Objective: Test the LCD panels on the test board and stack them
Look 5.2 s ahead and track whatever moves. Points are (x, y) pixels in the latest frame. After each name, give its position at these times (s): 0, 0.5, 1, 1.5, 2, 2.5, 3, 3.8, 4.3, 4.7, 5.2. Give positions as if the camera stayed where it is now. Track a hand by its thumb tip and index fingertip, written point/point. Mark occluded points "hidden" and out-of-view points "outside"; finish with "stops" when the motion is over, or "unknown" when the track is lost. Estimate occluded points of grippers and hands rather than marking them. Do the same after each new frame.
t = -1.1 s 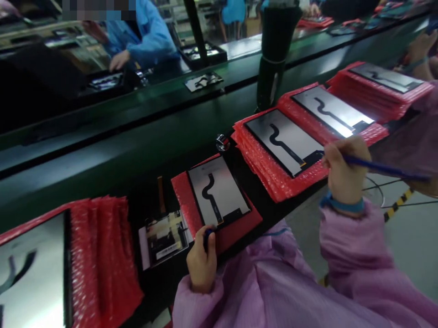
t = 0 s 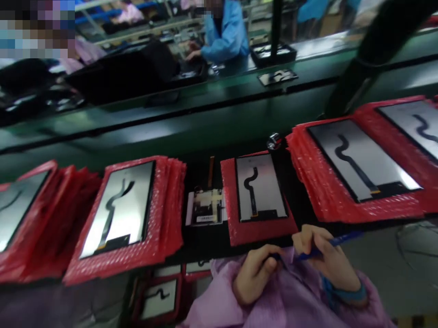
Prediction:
blue pen: (330, 244) (298, 244) (287, 152) (279, 165) stops
orange test board flex cable: (211, 172) (211, 172) (211, 172) (205, 171) (201, 163) (223, 177) (230, 188) (230, 189) (230, 190) (220, 184) (220, 184)
left hand: (275, 260)/(287, 259) (269, 260)/(272, 235) (219, 172)/(211, 166) (213, 169)/(197, 160) (205, 164)/(211, 163) (226, 177)/(229, 182) (232, 187)/(232, 194) (233, 188)/(230, 195) (234, 188)/(233, 191) (207, 188)/(209, 182) (216, 217)/(220, 207)
right hand: (315, 236)/(309, 255) (269, 235)/(257, 233) (282, 163)/(282, 154) (248, 191)/(249, 165) (239, 194)/(240, 164) (240, 177)/(239, 186) (239, 186)/(242, 191) (238, 188)/(241, 191) (237, 188)/(239, 192) (249, 184)/(246, 175) (276, 217)/(276, 203)

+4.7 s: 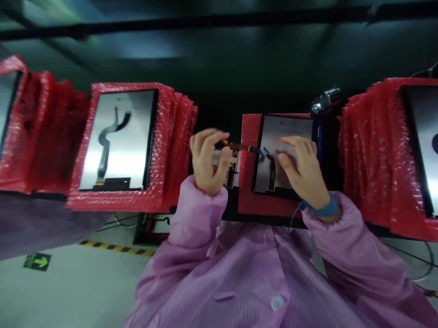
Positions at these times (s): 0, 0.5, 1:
left hand: (227, 149)/(230, 140) (227, 181)/(232, 172) (239, 186)/(244, 175)
right hand: (282, 157)/(279, 144) (299, 201)/(303, 187) (301, 200)/(308, 185)

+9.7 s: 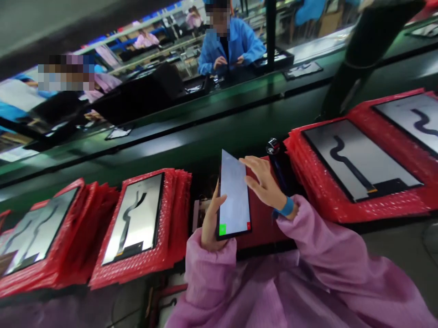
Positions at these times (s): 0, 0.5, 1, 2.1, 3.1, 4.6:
LCD panel with ribbon cable: (234, 195) (243, 193) (245, 191) (252, 197) stops
orange test board flex cable: hidden hidden (219, 187) hidden (227, 195) (229, 196)
right hand: (245, 177)/(239, 163) (245, 184)/(233, 175) (247, 182)/(234, 174) (272, 190)/(269, 172) (227, 199)/(230, 199) (227, 199)/(231, 199)

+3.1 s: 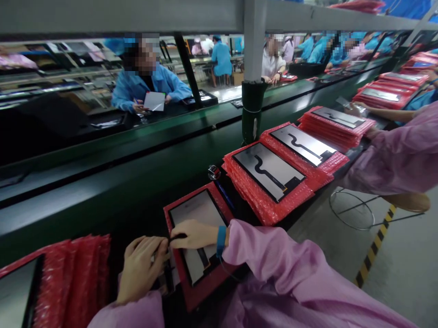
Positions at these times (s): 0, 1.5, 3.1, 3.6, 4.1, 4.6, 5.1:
LCD panel with ribbon cable: (201, 234) (201, 234) (199, 227) (110, 287) outside outside outside
red bubble-wrap sleeve: (202, 244) (202, 244) (200, 233) (111, 298) outside outside outside
orange test board flex cable: (168, 241) (172, 241) (148, 229) stops
left hand: (167, 240)/(167, 244) (166, 246)/(168, 251) (180, 261)/(165, 252) unknown
right hand: (169, 247)/(173, 245) (170, 247)/(175, 243) (208, 173)/(204, 177) (194, 199)/(191, 197) (193, 212)/(190, 208) (203, 220)/(197, 211) (276, 211)/(277, 200)

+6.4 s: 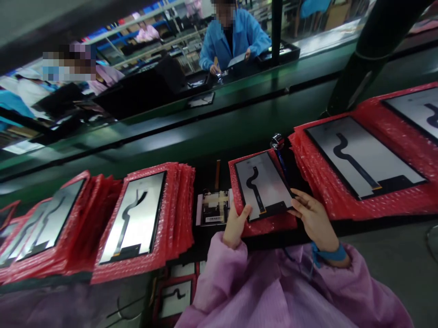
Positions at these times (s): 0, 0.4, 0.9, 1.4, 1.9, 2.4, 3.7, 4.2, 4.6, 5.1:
orange test board flex cable: (218, 175) (218, 175) (215, 176) (208, 167) (219, 175) (225, 180) (232, 185) stops
left hand: (249, 203)/(243, 195) (235, 207)/(240, 200) (220, 177)/(214, 166) (212, 169)/(213, 167) (220, 171)/(221, 173) (228, 178)/(230, 183) (234, 186)/(235, 190) (234, 186)/(235, 190) (237, 187)/(236, 191) (236, 185)/(233, 187)
right hand: (291, 197)/(290, 189) (283, 203)/(283, 194) (248, 189)/(249, 167) (248, 192)/(248, 171) (247, 186)/(244, 161) (249, 170)/(241, 181) (239, 185)/(241, 191) (239, 186)/(240, 191) (239, 188)/(241, 192) (237, 188)/(237, 190)

